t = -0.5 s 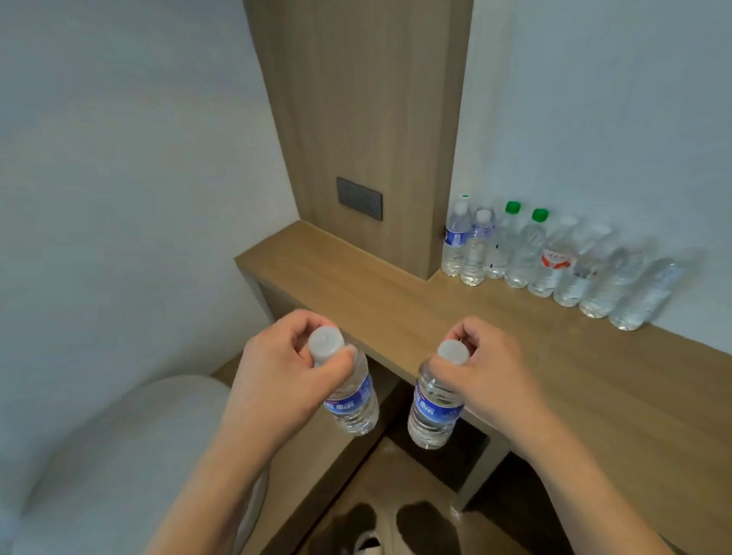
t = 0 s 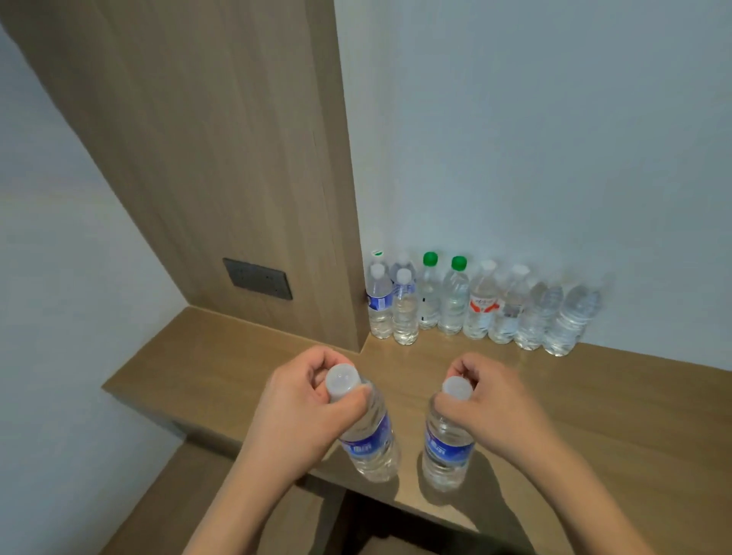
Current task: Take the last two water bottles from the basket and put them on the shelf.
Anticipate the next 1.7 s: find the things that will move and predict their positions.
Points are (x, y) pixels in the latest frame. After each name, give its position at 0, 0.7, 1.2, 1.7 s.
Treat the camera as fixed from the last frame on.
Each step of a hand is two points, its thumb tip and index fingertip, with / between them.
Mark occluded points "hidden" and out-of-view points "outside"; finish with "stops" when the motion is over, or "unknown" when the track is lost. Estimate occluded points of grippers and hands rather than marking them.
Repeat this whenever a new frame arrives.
water bottle with blue label and white cap: (365, 430) (428, 309) (441, 287) (443, 290)
water bottle with blue label and white cap: (450, 439) (476, 328) (461, 293) (463, 296)
left hand: (371, 389)/(354, 380) (436, 292)/(424, 288) (444, 276)/(434, 271) (444, 278)/(437, 272)
right hand: (435, 401)/(450, 393) (468, 310)/(481, 305) (455, 282)/(462, 280) (457, 285)/(463, 278)

